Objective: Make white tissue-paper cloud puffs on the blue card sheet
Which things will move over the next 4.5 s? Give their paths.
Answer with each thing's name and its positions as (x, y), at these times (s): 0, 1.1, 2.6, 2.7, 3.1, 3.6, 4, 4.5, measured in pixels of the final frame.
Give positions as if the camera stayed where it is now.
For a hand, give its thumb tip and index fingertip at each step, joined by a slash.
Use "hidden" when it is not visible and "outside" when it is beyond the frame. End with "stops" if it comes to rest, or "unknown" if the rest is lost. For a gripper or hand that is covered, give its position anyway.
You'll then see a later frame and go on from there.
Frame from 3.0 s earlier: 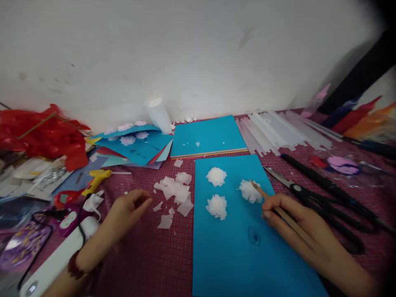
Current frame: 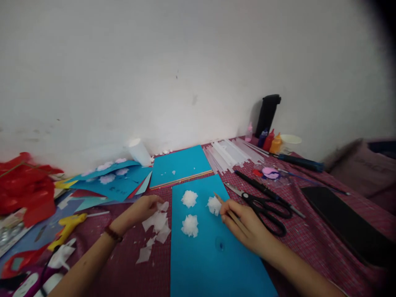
wooden craft stick: (231, 214) (232, 217) (231, 210) (232, 210) (228, 225) (231, 220) stops
white tissue paper square: hidden hidden hidden hidden (204, 233) (216, 235) (214, 228) (213, 228)
left hand: (156, 208)/(165, 208) (153, 209)/(148, 216) unknown
right hand: (227, 218)/(227, 222) (224, 218)/(225, 221) (229, 215)/(226, 213) (228, 216)/(226, 215) (218, 234)/(219, 232) (221, 232)/(225, 228) (221, 227)/(225, 224) (220, 230)/(223, 227)

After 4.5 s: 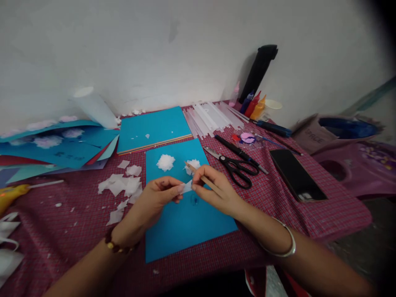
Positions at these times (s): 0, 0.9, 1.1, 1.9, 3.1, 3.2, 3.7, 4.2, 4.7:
wooden craft stick: (205, 179) (214, 168) (217, 167) (215, 171) (211, 176) (212, 176) (211, 175) (218, 172) (213, 176)
white tissue paper square: (187, 186) (195, 187) (196, 194) (196, 193) (197, 193) (197, 193) (197, 194) (195, 193) (194, 189)
left hand: (186, 187)/(183, 190) (186, 188)/(187, 194) (190, 195)/(191, 201) (189, 194)/(192, 200) (190, 196)/(192, 202) (190, 196)/(192, 202) (189, 195)/(190, 202) (187, 194)/(189, 199) (188, 193)/(190, 197)
right hand: (194, 187)/(197, 184) (207, 172)/(203, 172) (206, 169)/(201, 168) (206, 174)/(207, 183) (204, 181)/(202, 188) (204, 180)/(203, 187) (204, 180)/(206, 189) (209, 176)/(210, 184) (204, 180)/(209, 190)

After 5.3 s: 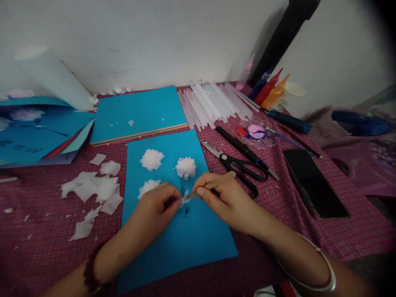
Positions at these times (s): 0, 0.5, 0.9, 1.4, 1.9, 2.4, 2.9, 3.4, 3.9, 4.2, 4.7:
wooden craft stick: (211, 185) (213, 184) (222, 176) (212, 184) (213, 181) (210, 185) (210, 183) (206, 180) (206, 176) (204, 181) (202, 180)
white tissue paper square: (185, 199) (185, 197) (185, 198) (183, 201) (184, 201) (183, 203) (180, 203) (182, 204) (182, 203) (181, 206) (182, 208)
right hand: (198, 190)/(203, 206) (200, 189)/(200, 203) (208, 179)/(207, 192) (200, 186)/(205, 205) (201, 185)/(201, 200) (198, 189)/(200, 205) (198, 189)/(198, 199) (197, 179)/(198, 186) (197, 177)/(199, 184) (195, 181)/(197, 189) (192, 181)/(197, 187)

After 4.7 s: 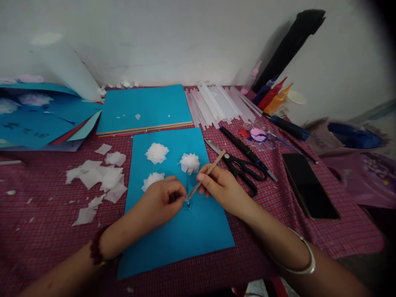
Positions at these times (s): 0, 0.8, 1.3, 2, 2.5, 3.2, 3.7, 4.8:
wooden craft stick: (206, 175) (220, 171) (214, 170) (218, 167) (218, 168) (217, 166) (213, 172) (208, 174)
right hand: (197, 175)/(201, 181) (212, 165)/(213, 175) (210, 161)/(209, 171) (211, 161)/(211, 171) (210, 163)/(209, 173) (210, 162)/(209, 172) (202, 172)/(205, 180) (199, 174)/(199, 183)

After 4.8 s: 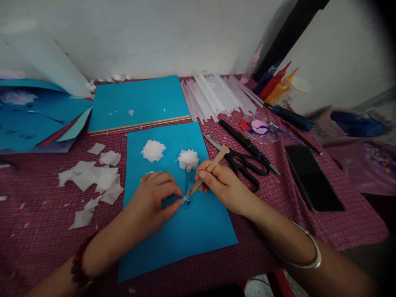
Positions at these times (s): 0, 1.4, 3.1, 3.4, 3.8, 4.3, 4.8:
wooden craft stick: (207, 172) (204, 173) (211, 170) (219, 164) (216, 164) stops
left hand: (183, 198)/(181, 201) (98, 234)/(78, 256) (173, 185)/(170, 189) (64, 181)/(62, 189) (84, 215)/(90, 211) (50, 211)/(64, 202) (75, 223)/(84, 212)
right hand: (198, 172)/(198, 180) (196, 174)/(197, 182) (201, 167)/(202, 175) (209, 160)/(206, 169) (206, 163)/(205, 170) stops

